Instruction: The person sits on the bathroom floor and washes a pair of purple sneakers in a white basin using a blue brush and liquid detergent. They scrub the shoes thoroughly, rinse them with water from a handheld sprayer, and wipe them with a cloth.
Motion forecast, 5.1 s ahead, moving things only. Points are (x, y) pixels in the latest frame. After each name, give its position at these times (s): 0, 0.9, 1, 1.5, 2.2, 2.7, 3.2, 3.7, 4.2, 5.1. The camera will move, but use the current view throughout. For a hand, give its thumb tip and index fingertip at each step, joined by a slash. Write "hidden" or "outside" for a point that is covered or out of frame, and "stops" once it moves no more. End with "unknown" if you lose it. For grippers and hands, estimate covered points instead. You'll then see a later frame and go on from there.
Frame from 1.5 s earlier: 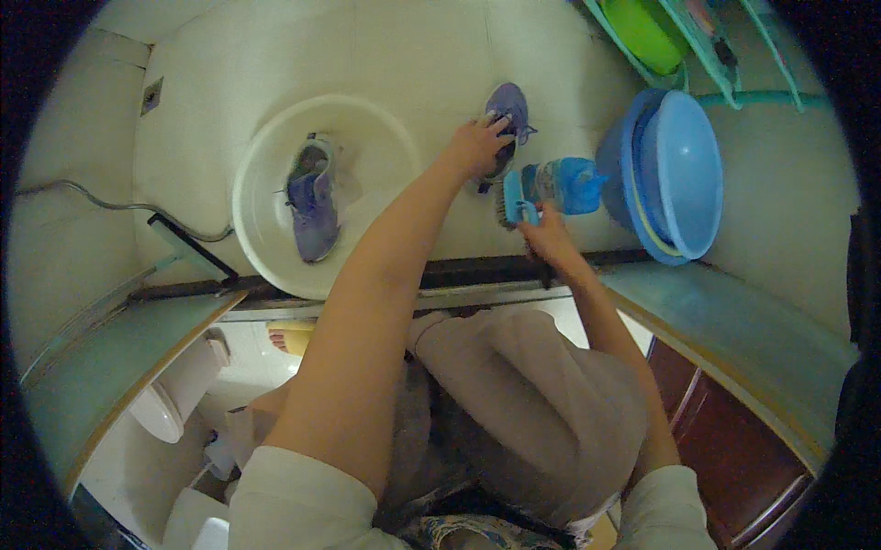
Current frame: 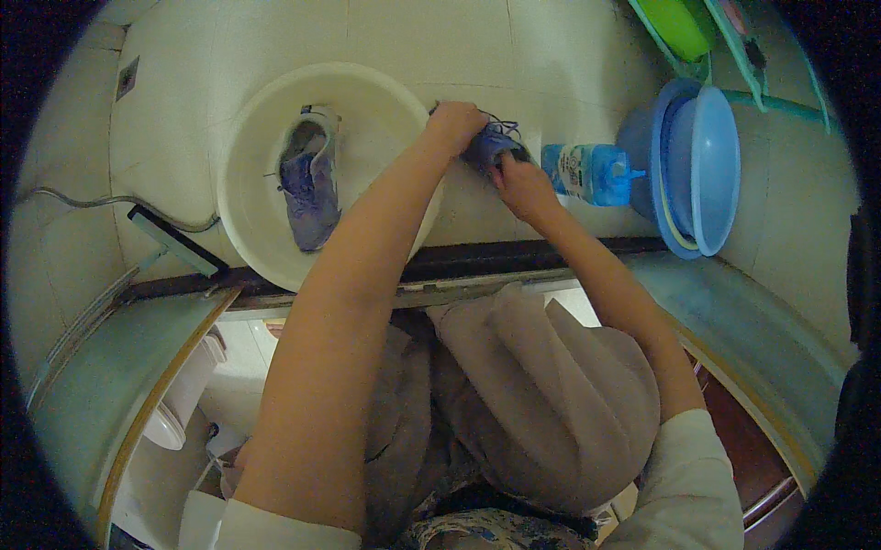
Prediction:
purple sneaker: (489, 143) (487, 152) (490, 150) (483, 143) (480, 150) (480, 144) (483, 137) (472, 131) (454, 169) (544, 102)
blue scrub brush: hidden (501, 190) hidden hidden hidden (546, 207) (539, 169) (529, 151) (507, 151) (722, 155)
left hand: (469, 132)/(481, 120) (460, 128)/(481, 118) (461, 132)/(484, 121) (447, 149)/(477, 127) (455, 142)/(473, 124) (441, 145)/(458, 114) (481, 173)/(487, 129) (465, 172)/(457, 136) (477, 176)/(470, 157) (555, 129)/(553, 84)
right hand: (493, 173)/(504, 164) (494, 189)/(511, 181) (492, 181)/(508, 171) (481, 155)/(491, 164) (487, 176)/(495, 170) (553, 219)/(565, 223) (542, 193)/(555, 193) (532, 170)/(539, 168) (535, 154)/(538, 167) (709, 198)/(693, 198)

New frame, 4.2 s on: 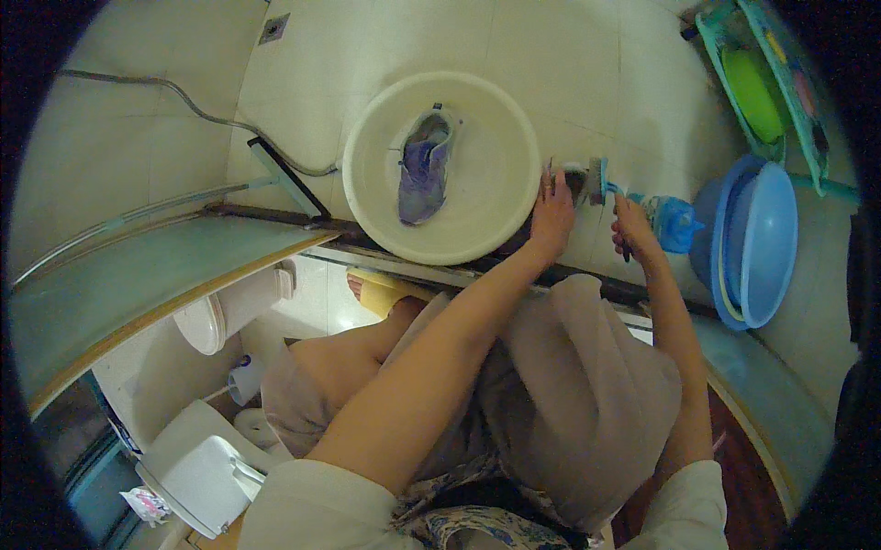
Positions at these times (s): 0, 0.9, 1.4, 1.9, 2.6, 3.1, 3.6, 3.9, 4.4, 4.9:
purple sneaker: (562, 190) (635, 127) (612, 99) (641, 120) (612, 100) (623, 123) (518, 129) (492, 142) (539, 179) (539, 179)
blue scrub brush: (607, 188) (775, 233) (762, 279) (691, 142) (746, 178) (792, 157) (670, 169) (621, 190) (555, 187) (626, 182)
white handheld shower sprayer: hidden hidden hidden hidden hidden hidden hidden hidden (353, 145) (397, 118)
white plastic basin: (442, 168) (442, 168) (442, 168) (442, 168) (442, 168) (442, 168) (442, 168) (442, 168) (448, 164) (510, 162)
left hand: (578, 202)/(576, 184) (641, 149)/(645, 121) (655, 120)/(654, 86) (677, 123)/(670, 87) (654, 107)/(654, 66) (678, 137)/(683, 99) (538, 143)/(563, 132) (502, 191)/(517, 186) (372, 143)/(369, 134) (386, 155)/(376, 144)
right hand: (630, 197)/(629, 210) (742, 220)/(732, 223) (748, 243)/(770, 173) (751, 135)/(748, 78) (764, 172)/(760, 108) (787, 165)/(782, 111) (678, 168)/(679, 171) (616, 196)/(617, 191) (539, 196)/(546, 192) (606, 184)/(611, 181)

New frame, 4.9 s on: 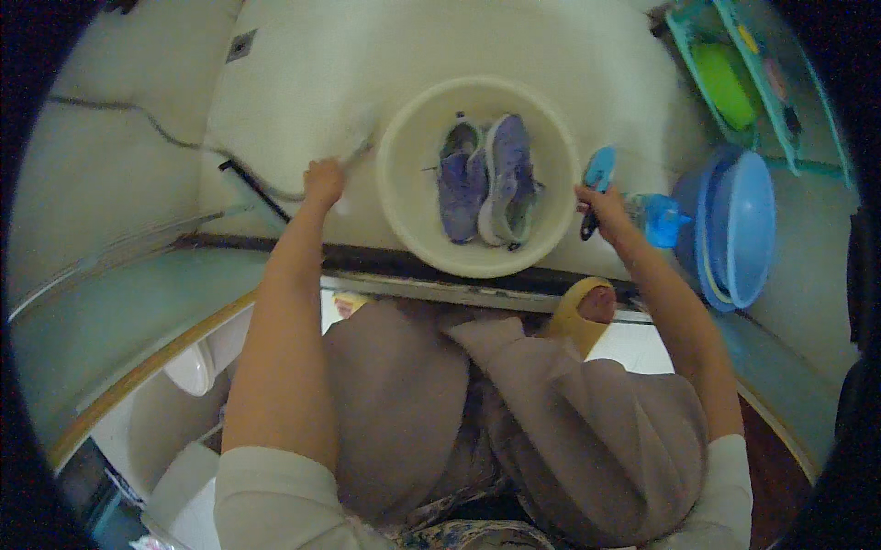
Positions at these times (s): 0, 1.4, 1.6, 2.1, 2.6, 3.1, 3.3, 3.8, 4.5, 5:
blue scrub brush: (597, 181) (531, 162) stops
blue detergent bottle: (655, 219) (638, 211) (631, 206) (630, 208) (635, 211) (648, 245) (678, 257) (734, 402) (636, 344) (672, 430)
white handheld shower sprayer: (354, 142) (513, 122) (507, 132) (505, 137) (527, 128) (509, 135) (517, 134) (471, 111) (480, 170) (495, 113)
left hand: (346, 181)/(335, 171) (463, 190)/(440, 178) (453, 195)/(427, 179) (457, 191)/(431, 172) (474, 190)/(443, 162) (457, 190)/(426, 164) (464, 179)/(436, 155) (421, 163)/(395, 139) (437, 211)/(419, 203) (449, 181)/(431, 168)
right hand: (576, 185)/(580, 182) (662, 202)/(658, 217) (650, 195)/(654, 212) (651, 195)/(657, 203) (635, 197)/(660, 178) (638, 246)/(657, 212) (659, 249)/(676, 210) (696, 363)/(734, 334) (631, 357)/(649, 328) (687, 313)/(680, 293)

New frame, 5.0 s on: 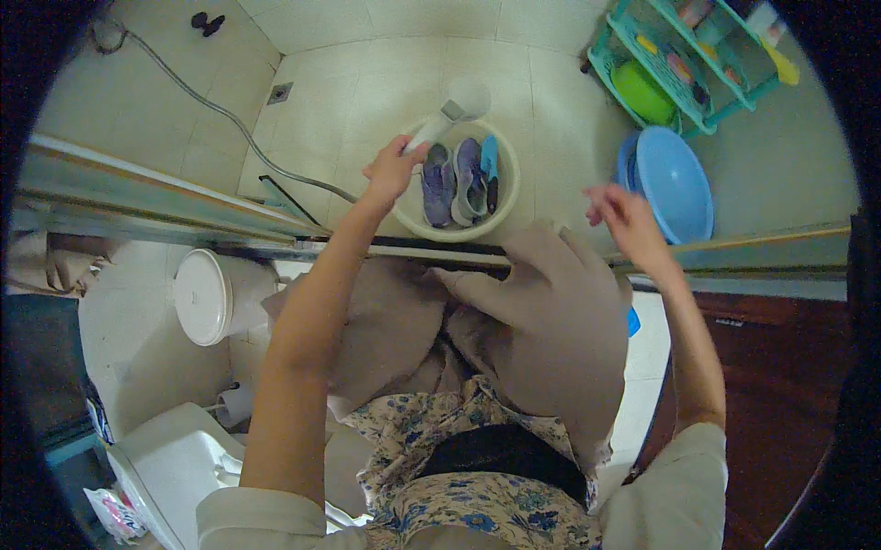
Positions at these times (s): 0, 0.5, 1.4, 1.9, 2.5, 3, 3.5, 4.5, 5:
white handheld shower sprayer: (452, 111) (470, 134) (455, 198) (452, 201) (481, 209) (455, 202) (464, 185) (477, 173) (451, 183)
left hand: (427, 147)/(419, 148) (455, 173)/(444, 164) (457, 158)/(469, 164) (440, 158)/(457, 162) (473, 171)/(475, 169) (460, 194)/(466, 207) (454, 208)/(448, 186) (466, 195)/(464, 178) (449, 202)/(443, 186)
right hand: (594, 201)/(591, 197) (468, 114)/(473, 115) (444, 199)/(467, 189) (447, 195)/(460, 194) (474, 201)/(480, 207) (462, 190)/(468, 197) (506, 173)/(478, 168) (483, 209)/(502, 193) (550, 206)/(542, 203)

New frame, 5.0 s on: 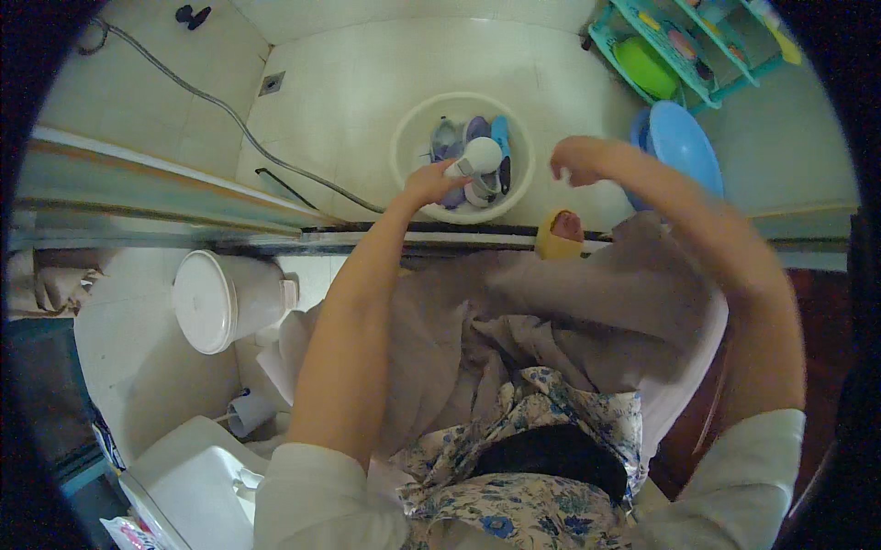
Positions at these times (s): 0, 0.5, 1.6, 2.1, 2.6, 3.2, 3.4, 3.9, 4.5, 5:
purple sneaker: (479, 158) (479, 158) (479, 158) (479, 158) (479, 158) (479, 158) (479, 158) (479, 158) (479, 158) (469, 140)
white handheld shower sprayer: (471, 161) (491, 156) (495, 168) (480, 175) (464, 189) (456, 168) (462, 170) (473, 175) (456, 187) (444, 167)
left hand: (470, 179)/(461, 165) (490, 175)/(479, 160) (492, 187)/(480, 174) (475, 189)/(475, 178) (472, 144)/(478, 143) (475, 167)/(461, 158) (470, 171)/(454, 161) (477, 172)/(465, 162) (466, 184)/(450, 175) (452, 161)/(434, 160)
right hand: (574, 178)/(565, 176) (664, 311)/(661, 296) (525, 197)/(526, 196) (479, 154)/(478, 157) (463, 166)/(468, 170) (470, 142)/(464, 152) (480, 145)/(465, 155) (483, 146)/(464, 142) (488, 202)/(477, 170) (478, 187)/(469, 167)

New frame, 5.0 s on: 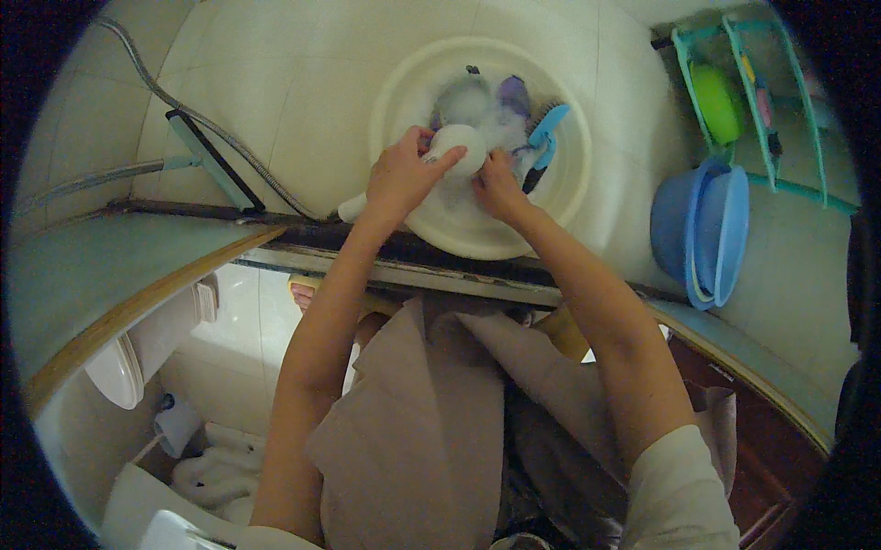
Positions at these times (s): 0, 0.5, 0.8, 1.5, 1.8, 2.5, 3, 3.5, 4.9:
blue scrub brush: (545, 139) (541, 135) (527, 125) (478, 63) (426, 58) (440, 43) (625, 179) (622, 222) (622, 222)
white handheld shower sprayer: (443, 157) (463, 160) (496, 182) (479, 150) (451, 127) (455, 108) (459, 151) (451, 178) (486, 174)
left hand: (462, 153)/(427, 137) (482, 161)/(446, 139) (516, 190)/(482, 156) (506, 168)/(464, 123) (471, 139)/(428, 104) (473, 118)/(430, 91) (479, 162)/(446, 132) (472, 191)/(442, 158) (502, 183)/(475, 143)
right hand: (476, 183)/(470, 151) (531, 148)/(554, 129) (519, 138)/(533, 134) (507, 59)/(468, 55) (454, 65)/(412, 82) (475, 63)/(444, 76) (638, 183)/(622, 190) (463, 200)/(476, 135) (510, 171)/(520, 137)

